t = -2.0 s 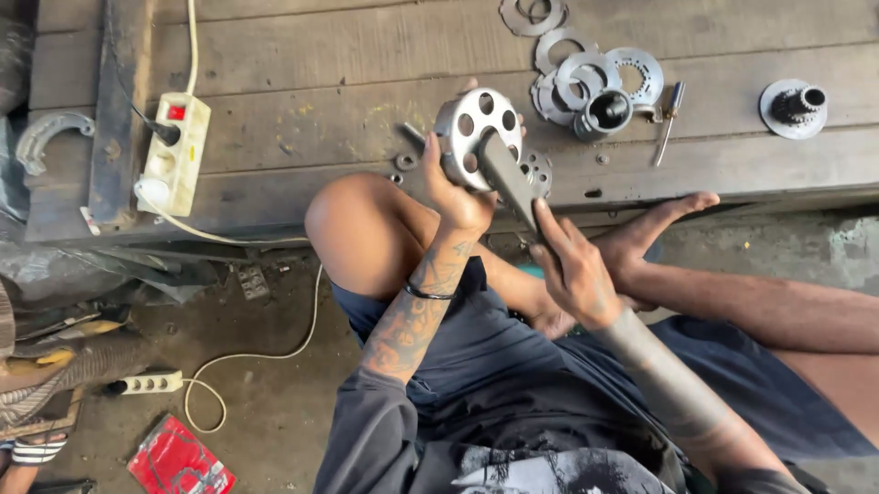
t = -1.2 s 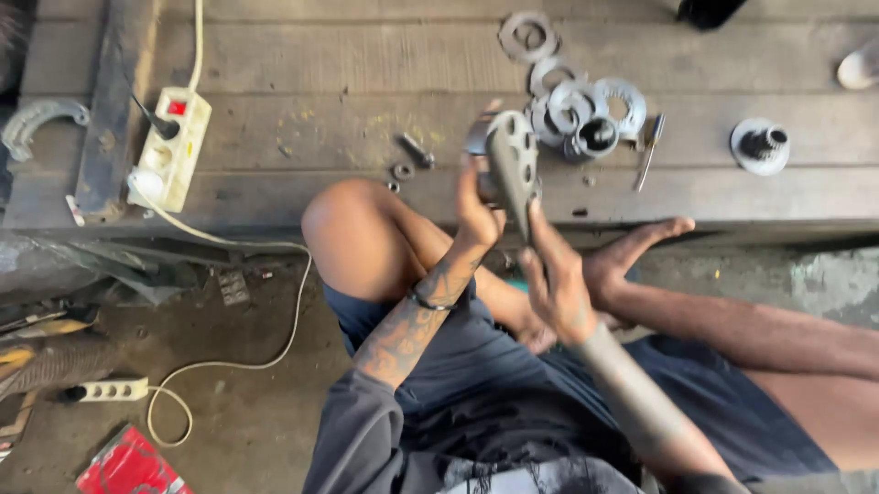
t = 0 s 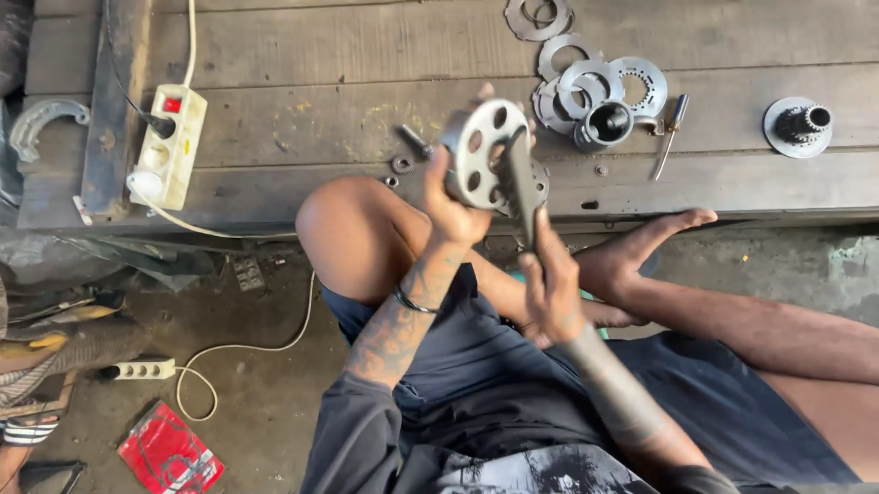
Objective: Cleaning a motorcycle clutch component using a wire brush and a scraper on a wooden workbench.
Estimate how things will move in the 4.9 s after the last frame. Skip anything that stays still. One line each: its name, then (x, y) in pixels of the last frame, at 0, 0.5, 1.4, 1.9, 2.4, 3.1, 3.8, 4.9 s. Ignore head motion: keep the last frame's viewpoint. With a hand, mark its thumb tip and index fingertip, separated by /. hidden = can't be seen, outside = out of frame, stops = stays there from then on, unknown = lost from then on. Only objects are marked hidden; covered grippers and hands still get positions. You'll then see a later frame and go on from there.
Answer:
round silver clutch housing with holes: (488, 152) (509, 178) (491, 156) (510, 178) (507, 175) (498, 159) (498, 170) (521, 182)
flat gray wire brush: (523, 195) (548, 153) (509, 206) (538, 165) (546, 158) (523, 195) (526, 209) (560, 212)
left hand: (431, 129)/(487, 103) (479, 147)/(517, 140) (442, 132)/(486, 110) (496, 149)/(516, 133) (490, 182)/(507, 153) (463, 146)/(500, 123) (454, 131)/(506, 132) (487, 143)/(518, 151)
right hand: (524, 257)/(536, 212) (542, 230)/(557, 179) (513, 266)/(522, 222) (538, 232)/(549, 179) (543, 213)/(555, 163) (524, 249)/(534, 204) (535, 253)/(538, 218) (583, 223)/(557, 214)

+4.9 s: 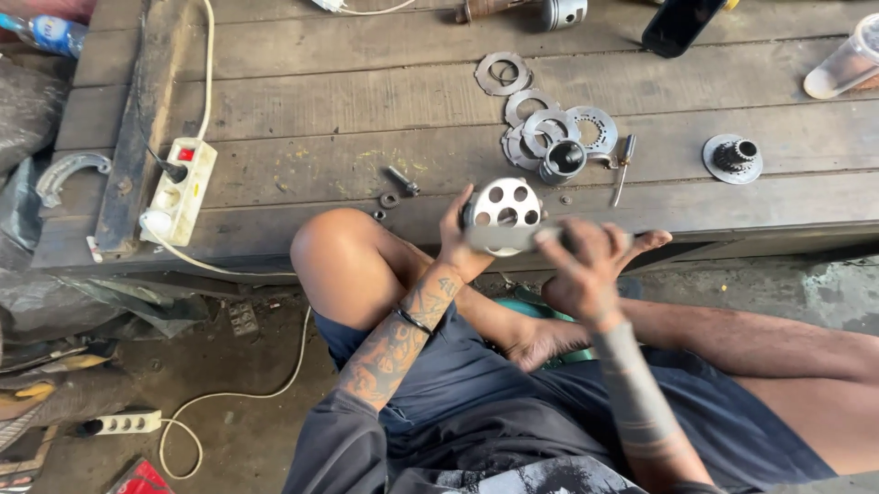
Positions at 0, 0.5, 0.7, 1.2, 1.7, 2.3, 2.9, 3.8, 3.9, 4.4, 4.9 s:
round silver clutch housing with holes: (503, 215) (500, 209) (501, 203) (495, 203) (499, 209) (511, 229) (512, 233) (509, 225) (509, 211) (514, 228) (509, 220)
flat gray wire brush: (538, 240) (578, 211) (537, 238) (535, 247) (564, 212) (571, 210) (577, 220) (565, 223) (527, 251) (578, 212) (547, 229)
left hand: (472, 183)/(499, 189) (461, 184)/(488, 185) (466, 172)/(502, 171) (457, 183)/(502, 167) (462, 184)/(492, 175) (474, 197)/(504, 195) (482, 201)/(511, 207) (476, 190)/(511, 185) (479, 191)/(520, 181) (476, 200)/(506, 196) (478, 185)/(510, 187)
right hand: (560, 249)/(536, 242) (592, 234)/(576, 209) (561, 255)/(535, 237) (553, 260)/(529, 248) (587, 223)/(563, 208) (580, 225)/(565, 211) (582, 220)/(576, 211) (584, 234)/(561, 218) (539, 260)/(517, 247) (583, 232)/(573, 209) (569, 234)/(550, 219)

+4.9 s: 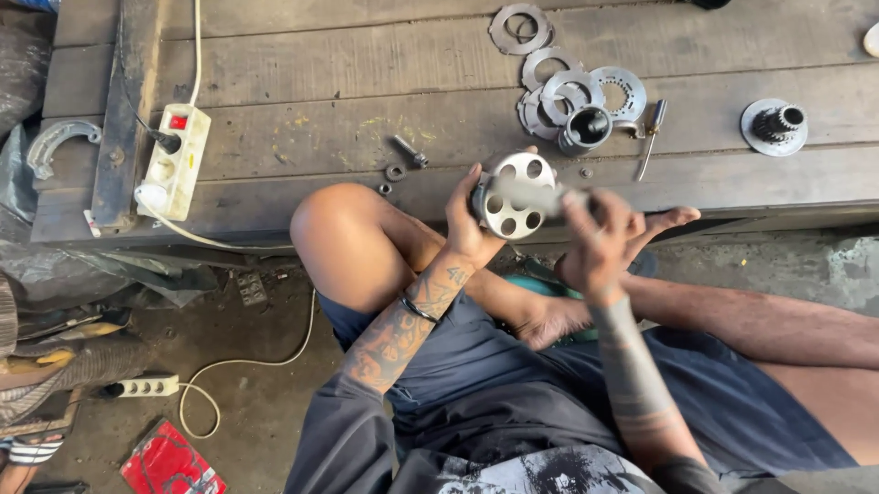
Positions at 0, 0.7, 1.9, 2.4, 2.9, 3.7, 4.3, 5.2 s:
flat gray wire brush: (558, 202) (590, 183) (581, 189) (538, 233) (568, 205) (567, 198) (568, 194) (548, 211)
left hand: (482, 156)/(518, 158) (478, 169)/(509, 168) (472, 158)/(508, 153) (478, 158)/(495, 161) (469, 161)/(507, 152) (472, 161)/(511, 151) (469, 164)/(504, 154) (468, 156)/(503, 144)
right hand: (582, 208)/(562, 191) (602, 203)/(588, 179) (597, 208)/(583, 185) (553, 243)/(529, 230) (588, 218)/(572, 203) (583, 210)/(567, 194) (584, 209)/(570, 191) (563, 224)/(547, 207)

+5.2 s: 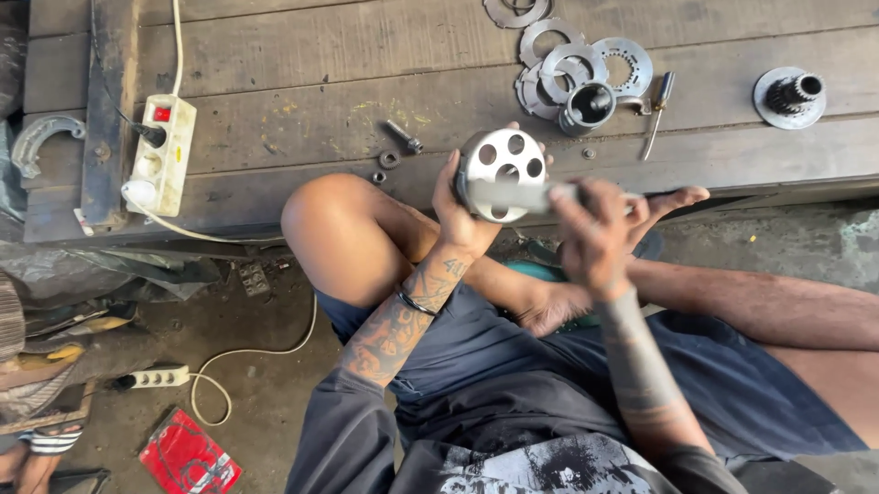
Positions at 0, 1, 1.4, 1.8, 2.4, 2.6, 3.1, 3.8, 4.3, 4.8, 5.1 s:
round silver clutch housing with holes: (503, 174) (499, 176) (502, 181) (501, 174) (491, 170) (494, 176) (499, 175) (502, 179) (507, 178) (509, 186) (520, 190)
flat gray wire brush: (549, 198) (587, 169) (563, 195) (536, 222) (529, 221) (580, 179) (541, 219) (578, 174) (535, 225) (591, 167) (588, 174)
left hand: (464, 142)/(502, 128) (450, 145)/(485, 135) (458, 153)/(501, 135) (455, 150)/(506, 132) (446, 145)/(494, 126) (447, 141)/(479, 133) (452, 147)/(508, 131) (454, 149)/(485, 136) (461, 154)/(516, 131) (463, 163)/(492, 150) (477, 166)/(504, 156)
right hand: (565, 211)/(549, 193) (609, 196)/(591, 169) (586, 212)/(571, 194) (552, 231)/(528, 216) (542, 234)/(521, 218) (598, 201)/(586, 177) (553, 231)/(535, 217) (599, 196)/(588, 172) (546, 235)/(530, 223) (609, 186)/(596, 168) (605, 185)/(594, 172)

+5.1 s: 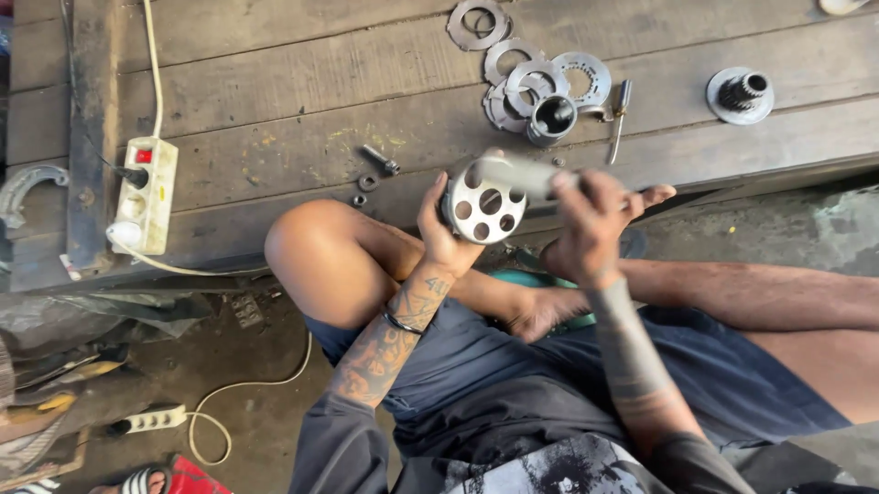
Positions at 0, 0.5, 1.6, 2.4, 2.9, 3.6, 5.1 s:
flat gray wire brush: (545, 180) (507, 225) (528, 197) (514, 208) (537, 183) (553, 182) (532, 196)
left hand: (441, 180)/(467, 170) (445, 161)/(474, 158) (447, 168)/(473, 157) (439, 163)/(471, 163) stops
right hand: (563, 189)/(551, 178) (519, 231)/(505, 220) (545, 203)/(528, 197) (530, 215)/(515, 201) (551, 199)/(541, 184) (568, 200)/(556, 181) (550, 208)/(534, 196)

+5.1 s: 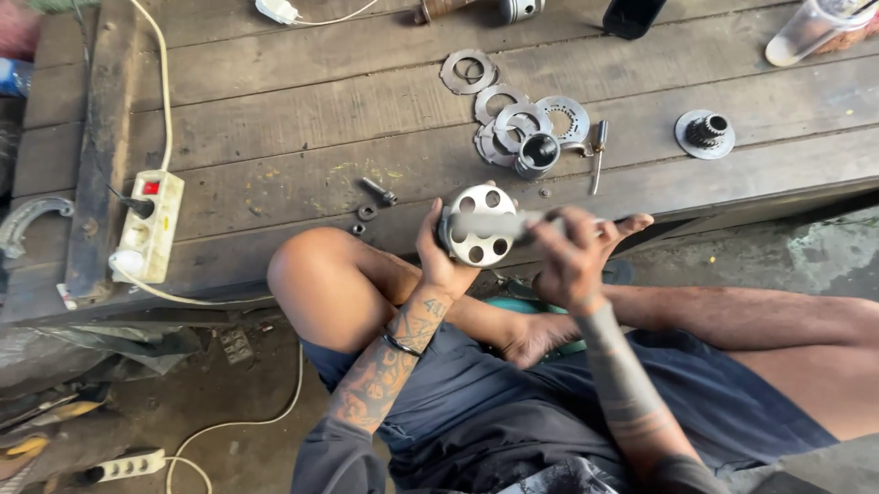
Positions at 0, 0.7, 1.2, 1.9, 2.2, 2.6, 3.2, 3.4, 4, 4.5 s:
flat gray wire brush: (525, 225) (540, 212) (500, 250) (536, 212) (529, 221) (549, 201) (552, 202) (513, 238) (503, 247) (542, 211)
left hand: (439, 198)/(471, 190) (439, 189)/(469, 182) (443, 188)/(466, 181) (445, 190)/(472, 181) (456, 193)/(482, 186) (444, 197)/(472, 191) (448, 200)/(474, 196) (448, 199)/(475, 196) (450, 194)/(473, 189) (439, 203)/(467, 197)
right hand: (542, 236)/(526, 225) (553, 229)/(542, 209) (514, 261)/(497, 249) (553, 225)/(539, 210) (541, 233)/(528, 220) (558, 229)/(546, 214) (564, 221)/(556, 200) (526, 250)/(511, 238) (517, 258)/(501, 243) (564, 229)/(552, 213)

